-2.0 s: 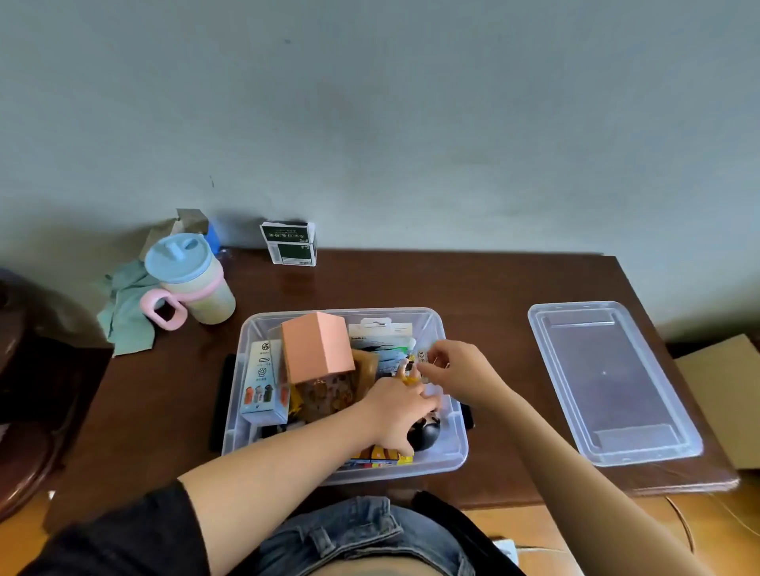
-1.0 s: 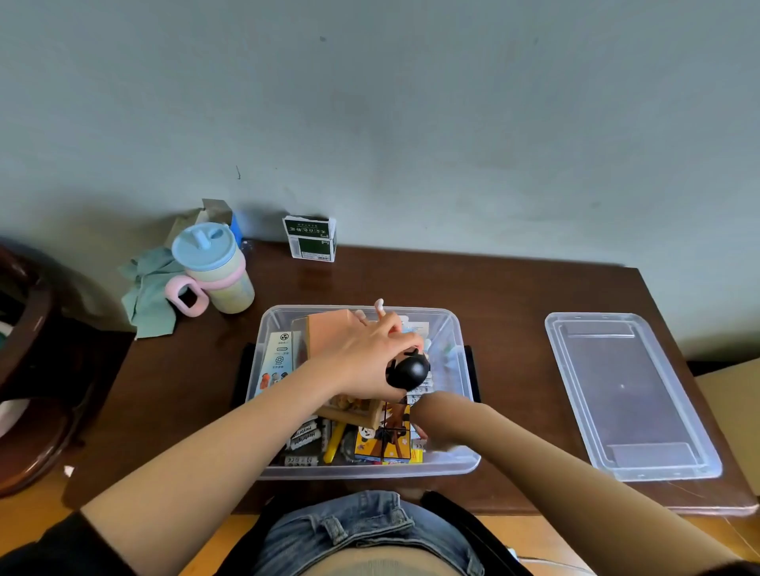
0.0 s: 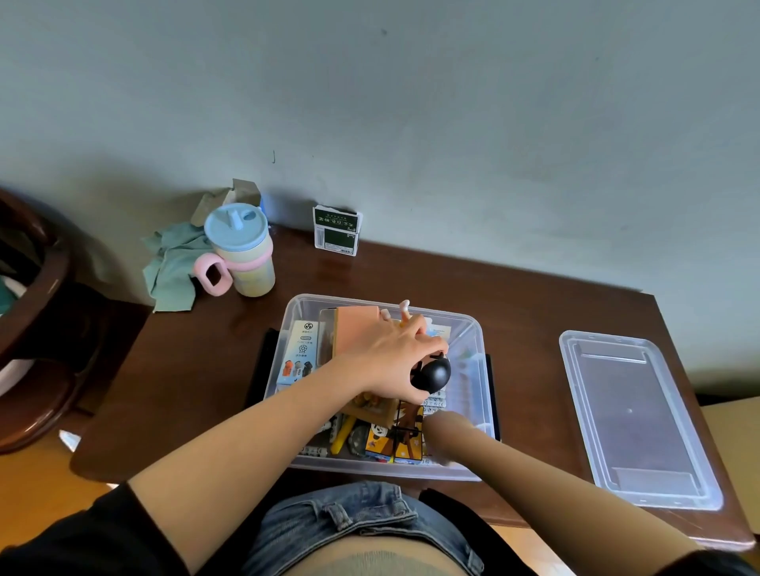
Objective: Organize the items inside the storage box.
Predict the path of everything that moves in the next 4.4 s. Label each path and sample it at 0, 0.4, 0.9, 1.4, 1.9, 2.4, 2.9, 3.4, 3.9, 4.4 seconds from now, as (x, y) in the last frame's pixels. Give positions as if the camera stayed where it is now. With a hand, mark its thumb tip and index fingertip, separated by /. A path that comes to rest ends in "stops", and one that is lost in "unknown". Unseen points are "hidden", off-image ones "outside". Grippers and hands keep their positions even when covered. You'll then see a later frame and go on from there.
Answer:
cartoon boy figurine: (425, 363) (426, 365) (425, 364) (426, 364) (426, 363) (420, 364) (420, 359) (423, 359) (411, 374) (398, 393)
light blue plastic tool: (439, 349) (439, 349) (439, 349) (439, 349) (439, 349) (439, 349) (439, 349) (439, 349) (439, 349) (431, 336)
left hand: (425, 392)/(439, 352) (427, 391)/(439, 348) (426, 392)/(439, 348) (426, 392)/(440, 349) (427, 391)/(441, 346) (405, 369)/(444, 341) (425, 390)/(435, 340) (424, 390)/(442, 344) (402, 363)/(427, 370) (418, 365)/(405, 378)
right hand: (446, 443)/(443, 444) (438, 438)/(437, 438) (437, 433)/(438, 443) (424, 434)/(422, 438) (428, 440)/(428, 454) (359, 433)/(347, 442) (324, 440)/(330, 442) (413, 440)/(424, 433) (449, 375)/(440, 380) (443, 362)/(433, 360)

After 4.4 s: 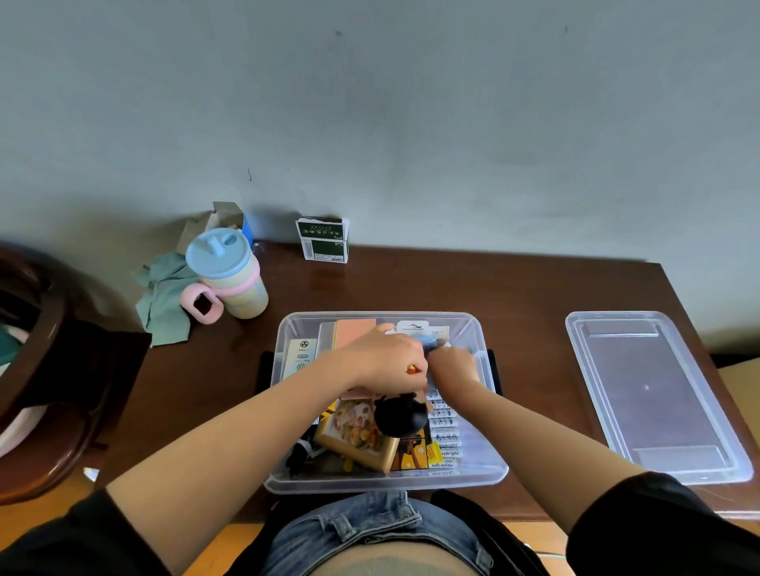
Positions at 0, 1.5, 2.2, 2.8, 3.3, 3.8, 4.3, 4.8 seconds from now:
cartoon boy figurine: (400, 404) (392, 405) (399, 403) (402, 409) (389, 411) (394, 402) (393, 393) (402, 385)
pink-roofed clear house box: (349, 335) (349, 335) (349, 335) (349, 335) (349, 335) (346, 351) (343, 368) (340, 385)
wooden picture frame: (355, 430) (355, 430) (355, 430) (355, 430) (355, 430) (355, 430) (355, 430) (327, 404)
light blue plastic tool: (427, 341) (433, 354) (433, 354) (428, 353) (410, 358) (389, 363) stops
left hand: (417, 374)/(406, 388) (416, 357)/(419, 337) (407, 342)/(405, 338) (416, 350)/(416, 344) (395, 360)/(389, 363) (383, 361)/(383, 358) (381, 358)/(379, 358) (380, 357)/(375, 357)
right hand: (446, 363)/(436, 361) (421, 375)/(420, 376) (421, 374)/(418, 369) (420, 368)/(411, 370) (387, 377)/(374, 381) (341, 451)/(332, 448) (313, 451)/(312, 452) (345, 433)/(332, 433)

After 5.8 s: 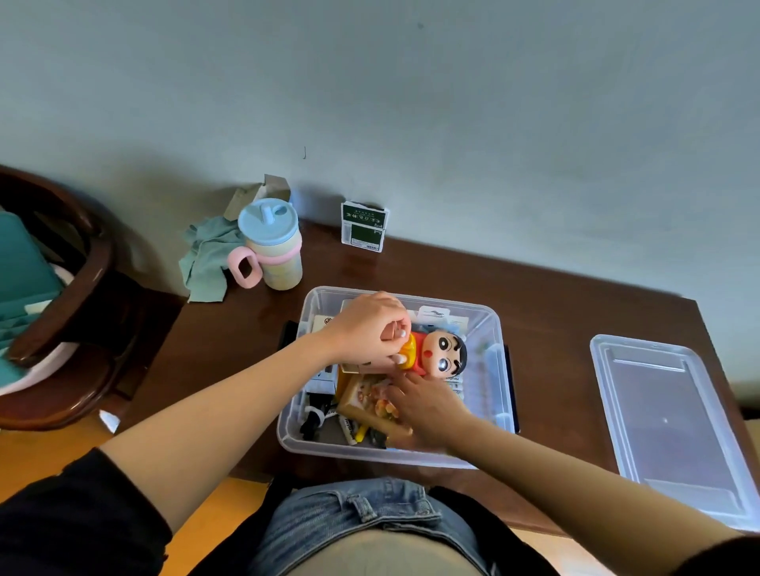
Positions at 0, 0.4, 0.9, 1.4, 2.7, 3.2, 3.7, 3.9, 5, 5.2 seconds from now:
cartoon boy figurine: (429, 354) (431, 358) (436, 341) (431, 338) (421, 321) stops
pink-roofed clear house box: (378, 359) (380, 361) (379, 353) (388, 353) (370, 314) stops
wooden picture frame: (373, 404) (362, 402) (377, 393) (402, 390) (402, 364) (402, 363) (404, 365) stops
bunch of white batteries: hidden hidden (345, 428) (345, 428) hidden (330, 417) (423, 409) (434, 387) hidden hidden
left hand: (406, 336)/(405, 333) (404, 338)/(411, 343) (390, 331)/(396, 339) (397, 409)/(409, 310) (391, 387)/(386, 354) (395, 386)/(390, 348) (390, 386)/(386, 355) stops
right hand: (388, 426)/(387, 387) (382, 423)/(375, 384) (404, 414)/(393, 391) (399, 407)/(406, 385) (338, 416)/(346, 397) (334, 421)/(339, 399) (433, 410)/(437, 418) (439, 397)/(429, 407) (448, 376)/(438, 375) (438, 370)/(436, 370)

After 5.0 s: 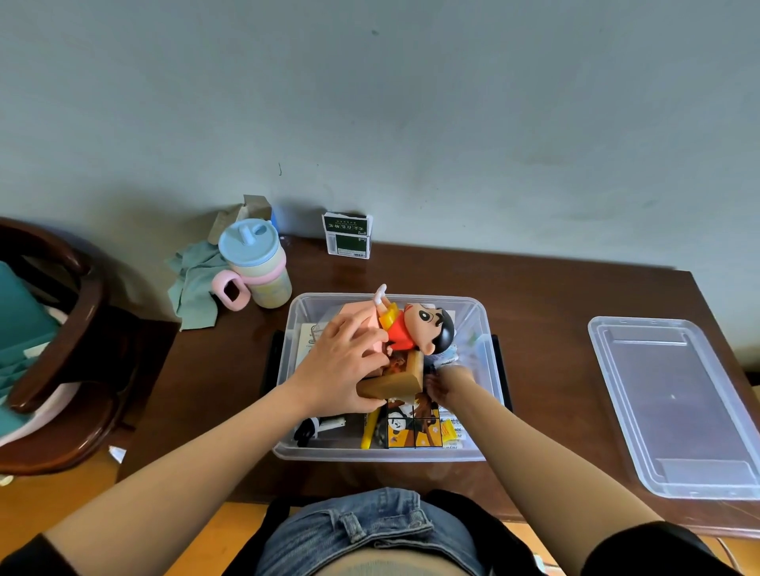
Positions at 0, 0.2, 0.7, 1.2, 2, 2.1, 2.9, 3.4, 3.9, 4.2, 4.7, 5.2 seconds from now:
white battery: (331, 424) (331, 424) (331, 424) (331, 424) hidden hidden hidden hidden (391, 426) (406, 417) (436, 385) hidden
right hand: (447, 376)/(436, 377) (436, 371)/(434, 372) (437, 372)/(432, 375) (405, 396)/(408, 408) (314, 439)/(324, 417) (314, 439)/(321, 414) (324, 438)/(325, 410) (340, 430)/(339, 419) (386, 438)/(390, 435) (406, 396)/(417, 409) (444, 384)/(432, 380) (439, 387)/(430, 381)

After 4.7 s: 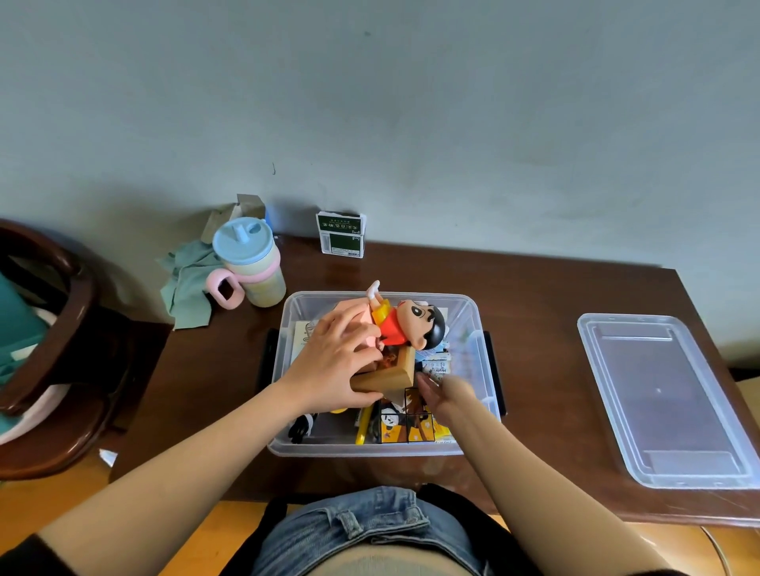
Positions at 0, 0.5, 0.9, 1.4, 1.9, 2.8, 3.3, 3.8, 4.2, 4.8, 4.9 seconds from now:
wooden picture frame: (388, 372) (385, 372) (385, 371) (383, 370) (369, 378) (357, 376) (352, 377) (373, 372) (388, 375) stops
right hand: (438, 380)/(426, 377) (433, 383)/(424, 378) (426, 378)/(410, 378) (373, 418)/(366, 427) (360, 420)/(367, 417) (358, 416)/(357, 411) (343, 435)/(337, 419) (386, 422)/(385, 422) (437, 383)/(437, 387) (440, 382)/(437, 373) (444, 391)/(434, 383)

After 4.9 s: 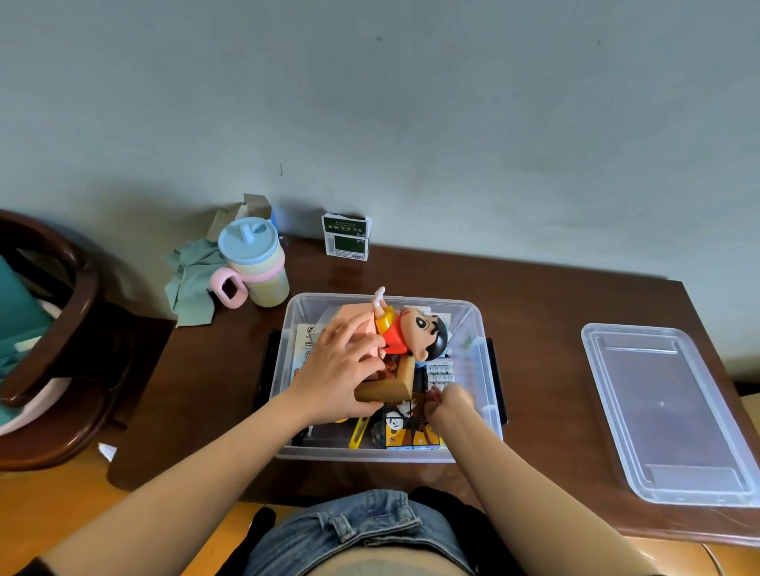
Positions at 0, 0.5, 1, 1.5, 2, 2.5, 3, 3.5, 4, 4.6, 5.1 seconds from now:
cartoon boy figurine: (407, 333) (409, 334) (412, 350) (438, 373) stops
pink-roofed clear house box: (356, 322) (357, 340) (352, 341) (337, 315) (326, 300) (330, 299) (338, 305) (340, 306) (341, 305) (338, 308) (329, 325)
wooden picture frame: (389, 381) (381, 390) (377, 403) (368, 392) (358, 389) stops
light blue carton: (304, 346) (304, 346) (304, 346) (304, 346) (310, 363) (362, 343) stops
coiled black cable: (300, 436) (300, 436) (300, 436) (300, 436) (300, 436) (300, 436) (306, 430) (339, 436) stops
left hand: (381, 403)/(376, 372) (378, 391)/(385, 342) (351, 379)/(352, 309) (326, 329)/(315, 288) (293, 295)/(288, 289) (297, 293)/(296, 292) (307, 297)/(302, 296) (308, 296)/(302, 298) (310, 294)/(302, 299) (307, 298)/(300, 299) (299, 292)/(300, 295)
right hand: (445, 397)/(435, 389) (401, 369)/(397, 384) (413, 395)/(418, 409) (348, 410)/(343, 413) (293, 364)/(319, 379) (375, 356)/(382, 336) (315, 432)/(301, 408) (322, 409)/(340, 415) (315, 398)/(316, 396) (304, 405)/(314, 416) (377, 367)/(372, 377)

